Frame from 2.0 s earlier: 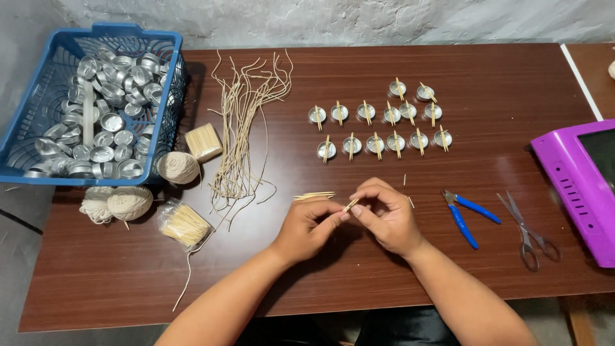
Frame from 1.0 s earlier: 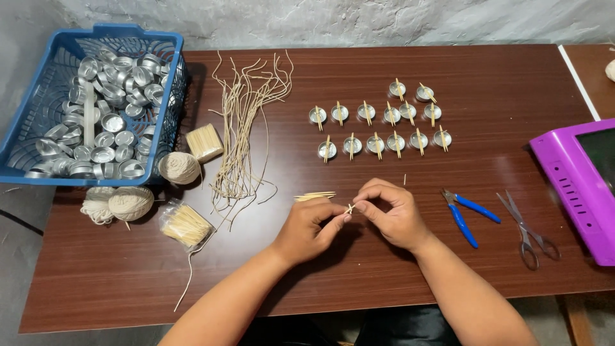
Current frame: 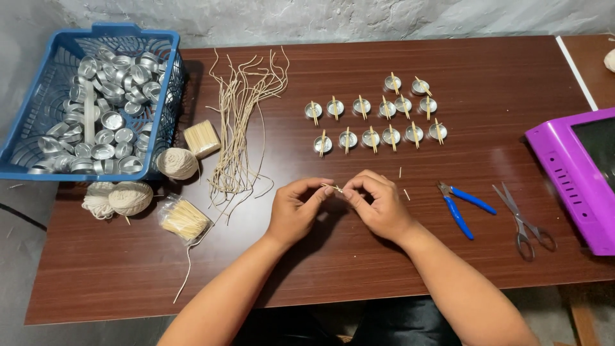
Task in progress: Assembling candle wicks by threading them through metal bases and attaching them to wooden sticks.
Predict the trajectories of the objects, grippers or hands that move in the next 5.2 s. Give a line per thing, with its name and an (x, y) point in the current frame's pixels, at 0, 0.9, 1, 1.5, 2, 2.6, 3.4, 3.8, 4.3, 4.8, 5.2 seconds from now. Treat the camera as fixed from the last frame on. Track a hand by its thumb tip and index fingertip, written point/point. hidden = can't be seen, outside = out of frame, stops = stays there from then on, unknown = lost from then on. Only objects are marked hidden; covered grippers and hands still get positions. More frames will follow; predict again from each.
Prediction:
pair of wooden toothpicks with wick: (334, 188) (338, 200) (338, 200) (338, 202) (338, 200) (337, 198) (351, 173) (360, 169) (357, 168) (359, 168) (363, 168)
small aluminum tealight cup: hidden hidden hidden hidden hidden hidden hidden hidden hidden (147, 95) (326, 173)
left hand: (330, 187)/(331, 181) (335, 204)/(334, 184) (336, 203)/(335, 183) (337, 205)/(335, 186) (335, 204)/(332, 182) (340, 199)/(336, 192) (254, 154)/(255, 146) (101, 121)/(99, 111) (118, 159)/(116, 149) (158, 100)/(166, 92) (323, 173)/(333, 157)
right hand: (345, 188)/(345, 192) (342, 199)/(337, 196) (341, 197)/(338, 197) (339, 199)/(342, 202) (339, 197)/(336, 193) (342, 194)/(338, 197) (369, 170)/(364, 172) (377, 170)/(373, 173) (374, 169)/(371, 171) (377, 170)/(373, 170) (380, 165)/(377, 167)

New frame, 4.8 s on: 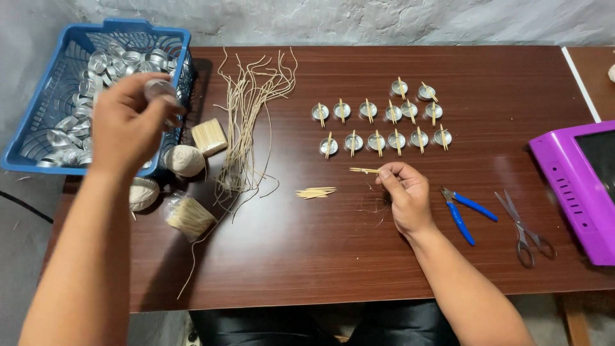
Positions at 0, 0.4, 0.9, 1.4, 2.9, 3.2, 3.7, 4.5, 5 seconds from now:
pair of wooden toothpicks with wick: (365, 170) (369, 170) (347, 183) (346, 181) (349, 189) (350, 190) (372, 171) (374, 77) (371, 86)
small aluminum tealight cup: (160, 91) (332, 174) (343, 185) (346, 186) (346, 189) (347, 190) (370, 170) (373, 78) (371, 87)
left hand: (170, 97)/(178, 88) (329, 174)/(339, 158) (326, 184)/(343, 168) (347, 201)/(348, 168) (349, 202)/(350, 173) (348, 203)/(349, 172) (346, 200)/(337, 165) (348, 209)/(340, 175) (347, 208)/(340, 176)
right hand: (383, 172)/(379, 172) (386, 168)/(383, 169) (363, 180)/(361, 183) (359, 184)/(357, 190) (348, 203)/(352, 171) (349, 199)/(350, 172) (365, 182)/(372, 155) (371, 84)/(375, 66) (372, 99)/(376, 77)

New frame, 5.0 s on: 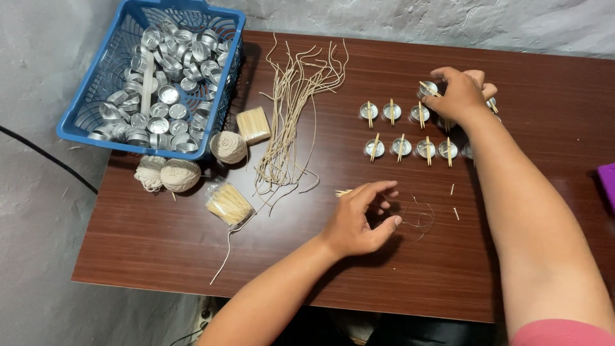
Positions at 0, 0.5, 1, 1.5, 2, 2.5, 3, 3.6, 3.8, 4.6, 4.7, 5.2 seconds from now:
thin loose thread fibers: (419, 218) (419, 218) (419, 218) (419, 218) (419, 218) (419, 218) (416, 213) (417, 215) (415, 205) hidden hidden hidden
left hand: (399, 219)/(395, 185) (396, 219)/(396, 185) (389, 209)/(393, 187) (366, 200)/(366, 180) (364, 190)/(362, 191) (367, 194)/(369, 183) (404, 221)/(415, 210) (393, 216)/(396, 194) (361, 181)/(366, 175) (228, 149)/(250, 176) (220, 149)/(242, 175) (197, 157)/(219, 184)
right hand: (427, 103)/(434, 80) (426, 96)/(435, 81) (488, 119)/(490, 108) (426, 206)/(423, 200) (447, 191)/(445, 190) (443, 211)/(432, 201) (428, 215)/(420, 211) (465, 214)/(457, 205) (503, 221)/(479, 204) outside/(579, 205) outside/(597, 205) outside

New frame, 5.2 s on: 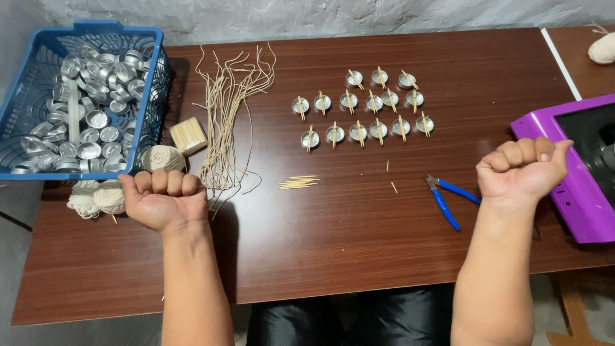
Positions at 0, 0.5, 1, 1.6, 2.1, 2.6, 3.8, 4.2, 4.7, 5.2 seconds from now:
thin loose thread fibers: hidden hidden (447, 202) hidden hidden (456, 157) (491, 73) (491, 73) hidden hidden
left hand: (121, 175)/(149, 199) (107, 177)/(137, 196) (147, 160)/(169, 191) (222, 163)/(237, 191) (305, 202)/(330, 213) (365, 243)/(376, 235) (377, 246)/(370, 240) (374, 246)/(365, 240) (375, 248)/(362, 242) (375, 246)/(359, 243)
right hand: (572, 141)/(542, 164) (588, 139)/(557, 158) (457, 130)/(458, 121) (369, 279)/(343, 253) (481, 211)/(480, 206) (474, 146)/(485, 152) (407, 156)/(410, 147) (393, 151)/(395, 147) (457, 172)/(457, 166) (443, 175)/(435, 169)

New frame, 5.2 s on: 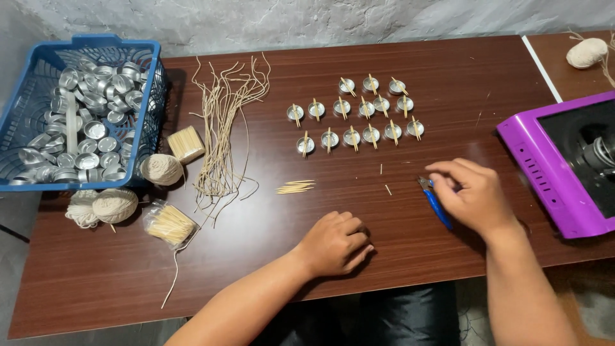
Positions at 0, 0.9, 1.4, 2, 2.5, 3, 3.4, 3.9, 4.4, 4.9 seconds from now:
pair of wooden toothpicks: hidden hidden (298, 179) (329, 198) stops
short cut wick piece: (388, 189) (388, 189) (383, 191) (345, 189) (337, 194) (337, 198) (334, 206) (335, 195) (332, 199) (332, 200)
left hand: (373, 247)/(358, 244) (293, 187)/(290, 189) (293, 184)/(295, 180) (331, 209)/(334, 203) (332, 210)/(337, 202) (332, 211)/(335, 203) (330, 211)/(325, 200) stops
right hand: (436, 176)/(428, 170) (420, 139)/(417, 137) (389, 190)/(390, 195) (347, 185)/(344, 172) (339, 190)/(332, 190) (335, 199)/(332, 184) (332, 204)/(329, 190) (335, 192)/(331, 189) (335, 196)/(329, 195) (333, 195)/(327, 190)

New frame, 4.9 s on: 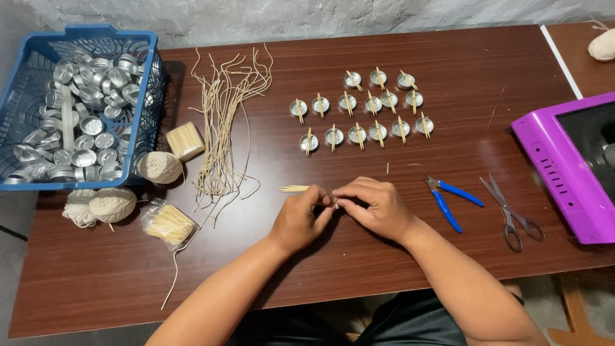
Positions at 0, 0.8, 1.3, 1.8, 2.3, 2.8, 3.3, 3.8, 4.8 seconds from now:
left hand: (333, 211)/(328, 203) (339, 211)/(344, 204) (333, 200)/(336, 196) (335, 205)/(337, 204) (333, 201)/(335, 214) (326, 200)/(325, 216) (329, 206)/(324, 216) (329, 204)/(325, 222) (329, 206)/(322, 221)
right hand: (338, 198)/(331, 193) (342, 197)/(342, 200) (341, 199)/(333, 189) (338, 200)/(335, 201) (336, 198)/(336, 200) (331, 204)/(330, 194) (331, 206)/(329, 204) stops

